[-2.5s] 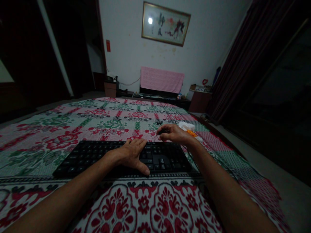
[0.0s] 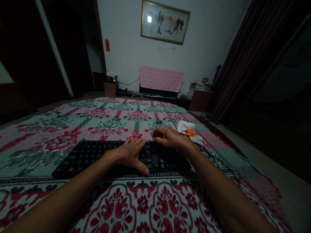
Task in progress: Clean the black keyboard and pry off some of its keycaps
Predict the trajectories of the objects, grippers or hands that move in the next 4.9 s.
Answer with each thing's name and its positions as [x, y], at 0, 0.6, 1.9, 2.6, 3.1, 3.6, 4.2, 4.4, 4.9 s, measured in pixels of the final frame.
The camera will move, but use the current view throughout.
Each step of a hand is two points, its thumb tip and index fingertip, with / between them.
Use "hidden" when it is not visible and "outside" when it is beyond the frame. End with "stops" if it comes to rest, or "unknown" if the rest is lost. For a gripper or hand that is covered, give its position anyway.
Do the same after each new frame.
small thin prying tool: [154, 138] [155, 138] [159, 138] [159, 132] [158, 125] [155, 118] [156, 118] [157, 119] [160, 126]
black keycap: hidden hidden [154, 142] [160, 138] [158, 132] [156, 124] [155, 122] [160, 122] [160, 122]
right hand: [155, 139]/[153, 137] [155, 135]/[155, 134] [155, 142]/[154, 143] [162, 137]/[161, 138] [159, 132]/[159, 133] [157, 123]/[157, 124] [156, 120]/[159, 123] [163, 110]/[161, 116] [160, 120]/[161, 123]

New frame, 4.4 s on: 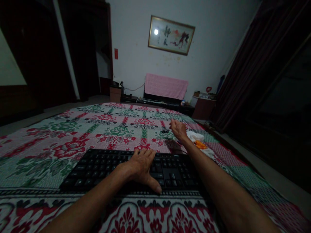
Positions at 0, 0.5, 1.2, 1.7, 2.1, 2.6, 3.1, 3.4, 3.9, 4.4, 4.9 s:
small thin prying tool: [165, 129] [171, 137] [162, 147] [162, 150] [160, 151] stops
right hand: [172, 120]/[170, 126] [172, 132]/[171, 135] [165, 145]/[165, 143] [165, 151]/[162, 147] [163, 151]/[159, 148] stops

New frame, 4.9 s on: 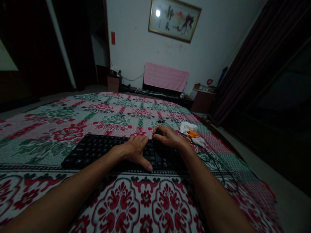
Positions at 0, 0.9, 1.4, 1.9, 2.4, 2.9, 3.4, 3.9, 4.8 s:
small thin prying tool: [153, 137] [152, 137] [153, 137] [152, 137] [155, 136] [158, 133] [155, 136] [159, 120] [158, 116]
black keycap: hidden hidden hidden hidden hidden hidden [152, 140] [159, 124] [156, 123]
right hand: [155, 136]/[153, 135] [154, 137]/[152, 135] [154, 135]/[153, 133] [154, 136]/[152, 133] [156, 134]/[156, 132] [161, 130]/[158, 130] [153, 141]/[152, 139] [159, 123]/[158, 123] [156, 121]/[156, 121]

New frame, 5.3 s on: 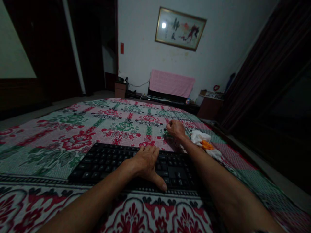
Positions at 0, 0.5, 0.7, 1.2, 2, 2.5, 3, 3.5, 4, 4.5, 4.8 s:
small thin prying tool: [168, 122] hidden hidden hidden hidden hidden hidden hidden hidden hidden [180, 137]
right hand: [170, 125]/[170, 125] [184, 123]/[177, 127] [186, 123]/[180, 127] [174, 134]/[173, 134] [171, 135]/[171, 139] [171, 134]/[170, 137] [171, 135]/[170, 138] [172, 135]/[172, 139] [172, 134]/[171, 138] [181, 130]/[177, 132] [186, 129]/[181, 127]

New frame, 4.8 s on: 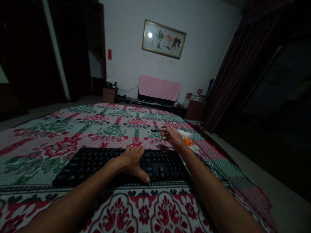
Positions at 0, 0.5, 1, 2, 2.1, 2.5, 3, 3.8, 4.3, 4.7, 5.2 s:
small thin prying tool: [163, 136] [155, 144] [149, 145] [146, 146] [146, 147] [146, 147] [147, 147] [146, 147] [145, 148] [147, 147] [148, 147]
left hand: [149, 183]/[145, 149] [147, 182]/[143, 147] [140, 180]/[139, 150] stops
right hand: [167, 128]/[164, 127] [158, 138]/[157, 136] [151, 141]/[150, 138] [149, 143]/[146, 141] [149, 144]/[146, 142] [148, 143]/[146, 141] [148, 144]/[147, 141] [148, 142]/[146, 141] [149, 145]/[146, 142] [150, 144]/[148, 142] [151, 143]/[149, 142]

